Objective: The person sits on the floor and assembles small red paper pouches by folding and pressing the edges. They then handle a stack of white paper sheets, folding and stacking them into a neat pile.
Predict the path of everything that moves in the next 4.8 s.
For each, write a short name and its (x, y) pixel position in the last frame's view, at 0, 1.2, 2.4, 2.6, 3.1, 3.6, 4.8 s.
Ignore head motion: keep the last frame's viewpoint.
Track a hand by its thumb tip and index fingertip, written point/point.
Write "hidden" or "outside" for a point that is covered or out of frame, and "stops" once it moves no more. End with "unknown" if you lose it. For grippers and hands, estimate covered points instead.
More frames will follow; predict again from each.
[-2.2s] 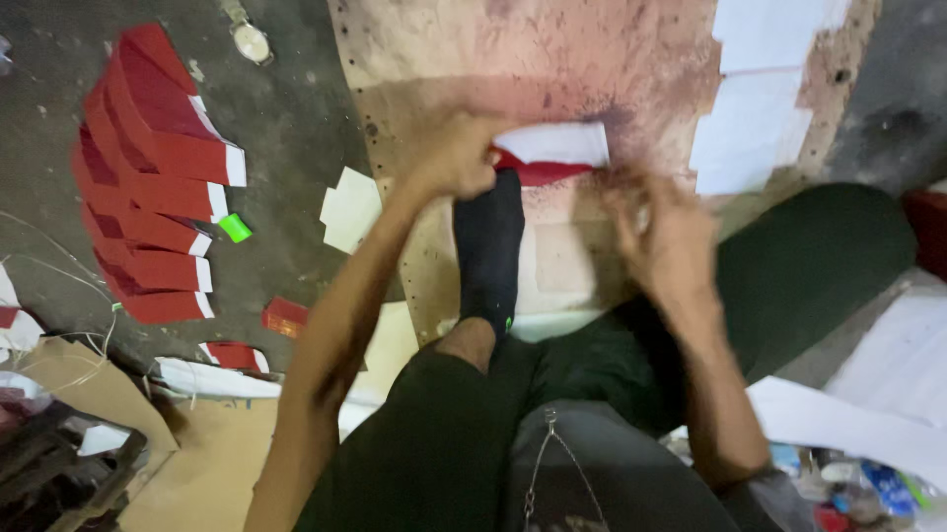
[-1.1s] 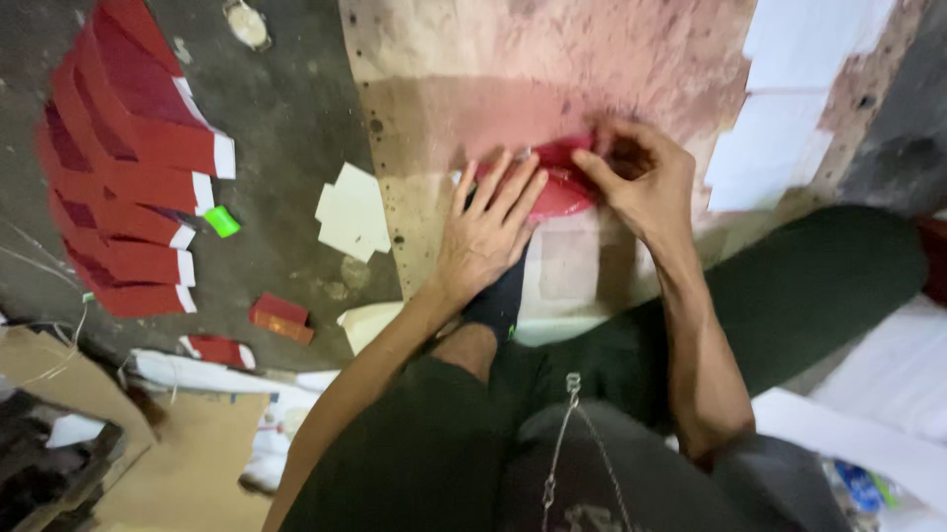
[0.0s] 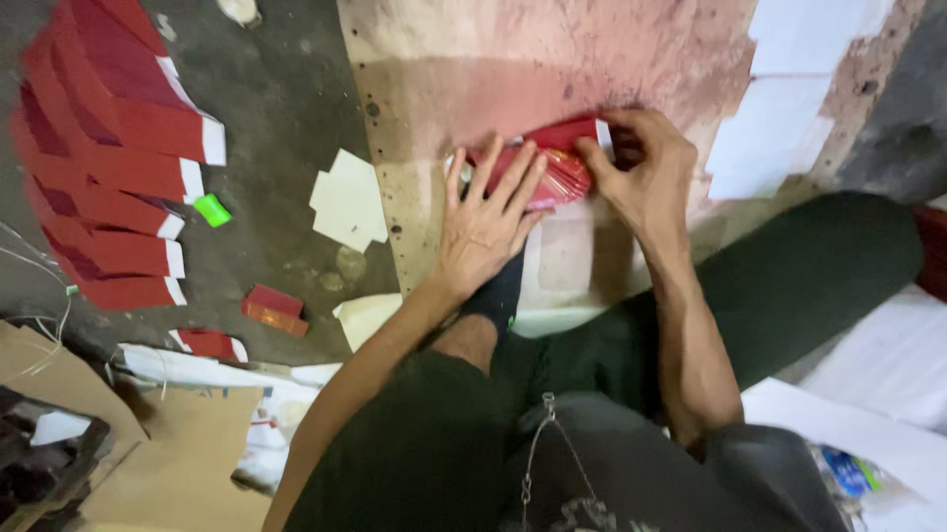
stack of red paper pouch blanks: (553, 163) (552, 171) (539, 165) (543, 155) (545, 171) (536, 176) (529, 143)
left hand: (545, 219)/(540, 159) (543, 220)/(544, 165) (528, 222)/(530, 166) (526, 223)/(529, 167) (530, 218)/(527, 163) (525, 212)/(523, 158) (525, 213)/(518, 157)
right hand: (586, 146)/(603, 123) (579, 158)/(597, 137) (570, 151)/(589, 135) (571, 148)/(590, 127) (572, 143)/(587, 124) (574, 136)/(585, 122) (552, 147)/(573, 116)

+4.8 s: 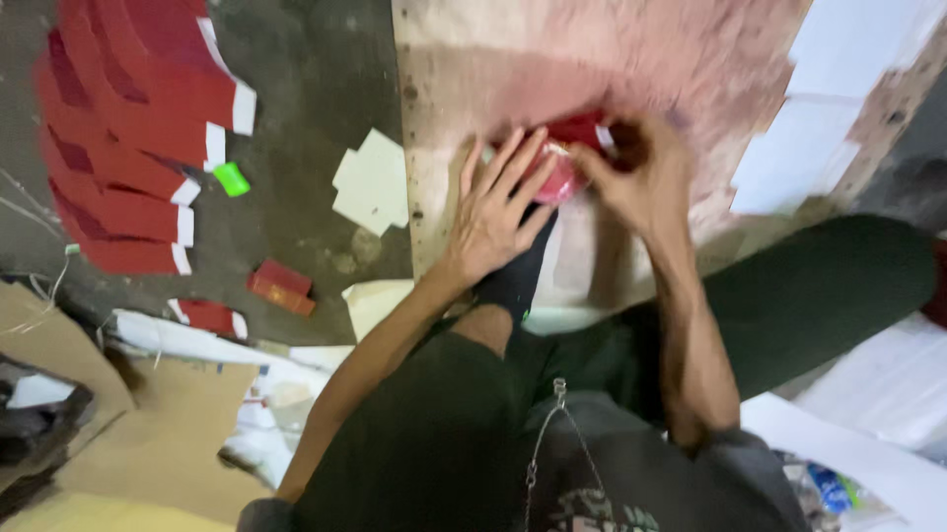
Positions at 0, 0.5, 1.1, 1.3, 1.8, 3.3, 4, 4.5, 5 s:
stack of red paper pouch blanks: (562, 154) (567, 158) (556, 183) (562, 180) (553, 181) (551, 152) (548, 152) (545, 149) (546, 143)
left hand: (551, 221)/(552, 165) (550, 221)/(550, 169) (549, 221)/(541, 169) (547, 222)/(542, 170) (545, 223)/(541, 171) (543, 217)/(533, 165) (543, 219)/(529, 162) (540, 217)/(523, 162) (538, 216)/(522, 164)
right hand: (583, 160)/(606, 133) (588, 157)/(605, 136) (587, 162)/(594, 145) (591, 163)/(600, 145) (582, 163)/(594, 146) (566, 163)/(586, 132) (557, 168)/(579, 140) (555, 165)/(576, 134) (554, 159)/(574, 132)

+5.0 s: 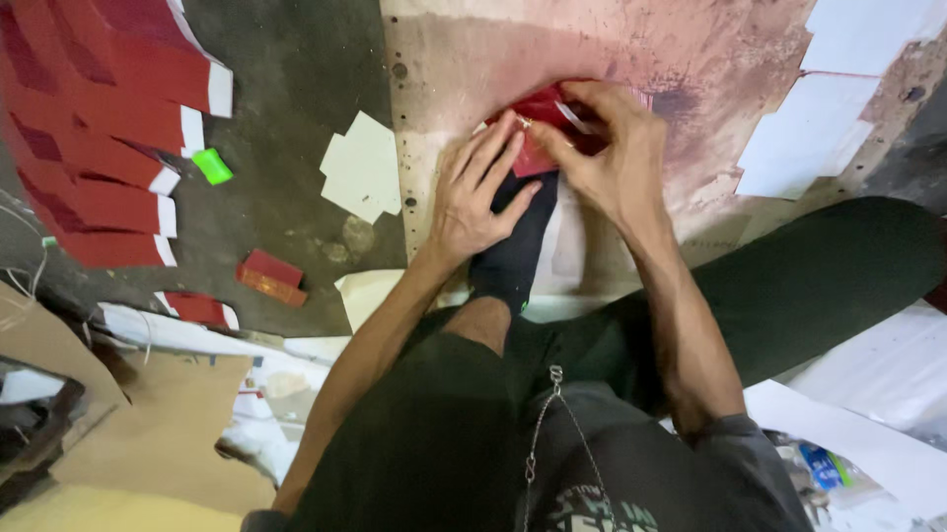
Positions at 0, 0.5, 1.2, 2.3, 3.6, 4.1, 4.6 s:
stack of red paper pouch blanks: (542, 126) (540, 123) (540, 143) (576, 119) (618, 136) stops
stack of red paper pouch blanks: hidden hidden hidden hidden hidden outside (612, 249)
left hand: (533, 202)/(516, 148) (531, 200)/(513, 151) (529, 199)/(512, 153) (551, 197)/(557, 134) unknown
right hand: (550, 142)/(571, 113) (546, 144)/(565, 112) (541, 142)/(561, 98) (564, 175)/(565, 138) (826, 170)/(856, 138) (822, 249)/(903, 235) (638, 258)/(636, 233)

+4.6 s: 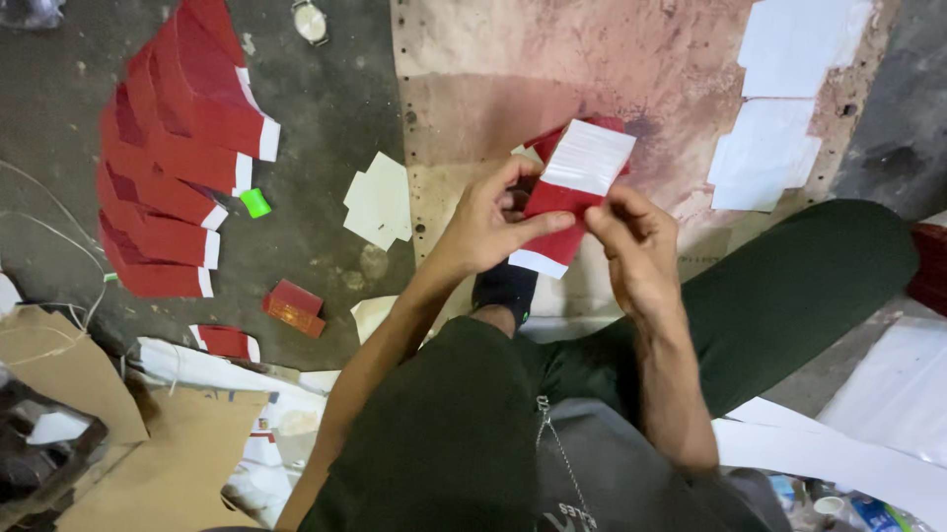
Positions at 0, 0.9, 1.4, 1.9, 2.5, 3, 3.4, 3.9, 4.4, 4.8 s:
stack of red paper pouch blanks: (570, 197) (543, 174) (554, 153) (551, 157) (546, 156) (545, 149) (540, 149) (550, 158) stops
left hand: (561, 220)/(549, 176) (525, 186)/(529, 164) (529, 155)/(541, 125) (504, 172)/(536, 133) (517, 194)/(532, 156) (527, 200)/(530, 153) (537, 201)/(533, 151) (538, 204)/(533, 154) (539, 200)/(535, 153) (529, 207)/(532, 158)
right hand: (593, 202)/(590, 182) (555, 183)/(570, 182) (552, 167)/(574, 161) (624, 148)/(623, 138) (581, 138)/(597, 126) (572, 141)/(593, 118) (567, 146)/(588, 122) (584, 132)/(593, 119) (565, 140)/(577, 123) (906, 143)/(893, 128)

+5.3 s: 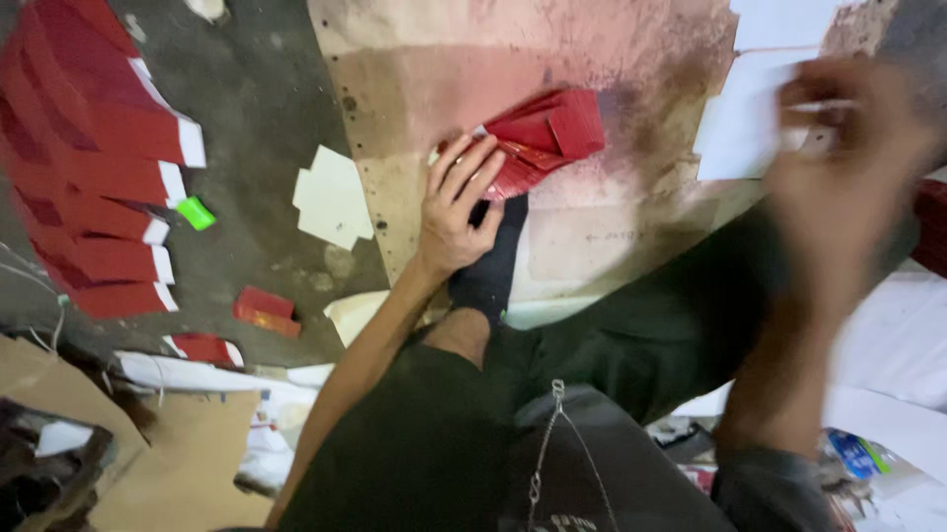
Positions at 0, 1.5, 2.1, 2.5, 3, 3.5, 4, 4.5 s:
stack of red paper pouch blanks: (521, 152) (513, 152) (510, 157) (511, 167) (508, 152) (500, 159) stops
left hand: (495, 206)/(497, 162) (505, 210)/(505, 160) (507, 207)/(498, 159) (505, 204)/(491, 154) (501, 201)/(489, 152) (495, 198)/(475, 147) stops
right hand: (746, 135)/(760, 98) (535, 146)/(555, 125) (531, 154)/(547, 121) (526, 144)/(540, 122) (520, 144)/(534, 113) (519, 146)/(533, 133) (510, 137)/(524, 111) (505, 142)/(517, 110)

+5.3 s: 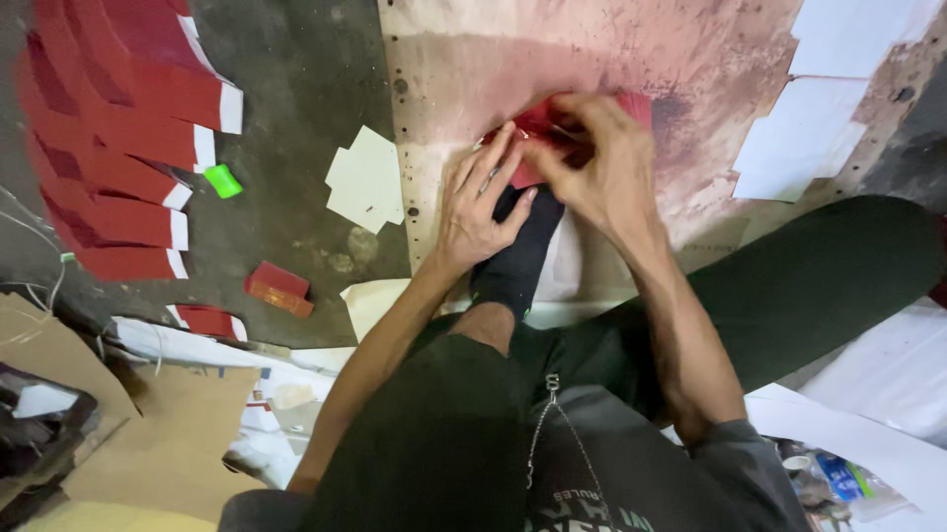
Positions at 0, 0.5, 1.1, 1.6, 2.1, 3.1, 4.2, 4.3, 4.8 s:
stack of red paper pouch blanks: (630, 109) (630, 109) (630, 109) (630, 109) (630, 109) (630, 109) (618, 165) (615, 187) (643, 255)
stack of red paper pouch blanks: (539, 140) (540, 143) (533, 159) (527, 153) (529, 146) (524, 146) (557, 137) (561, 141) (581, 162)
left hand: (528, 201)/(516, 153) (527, 201)/(517, 153) (521, 203)/(512, 158) (514, 192)/(506, 150) (513, 193)/(508, 155) (508, 188)/(500, 152) (554, 229)/(564, 157) (574, 229)/(559, 151) (555, 176)/(553, 118)
right hand: (546, 147)/(565, 118) (543, 147)/(560, 120) (542, 150)/(561, 111) (526, 148)/(550, 109) (539, 134)/(544, 108) (525, 148)/(538, 115) (571, 163)/(590, 138) (599, 164)/(629, 138) (599, 169)/(650, 132)

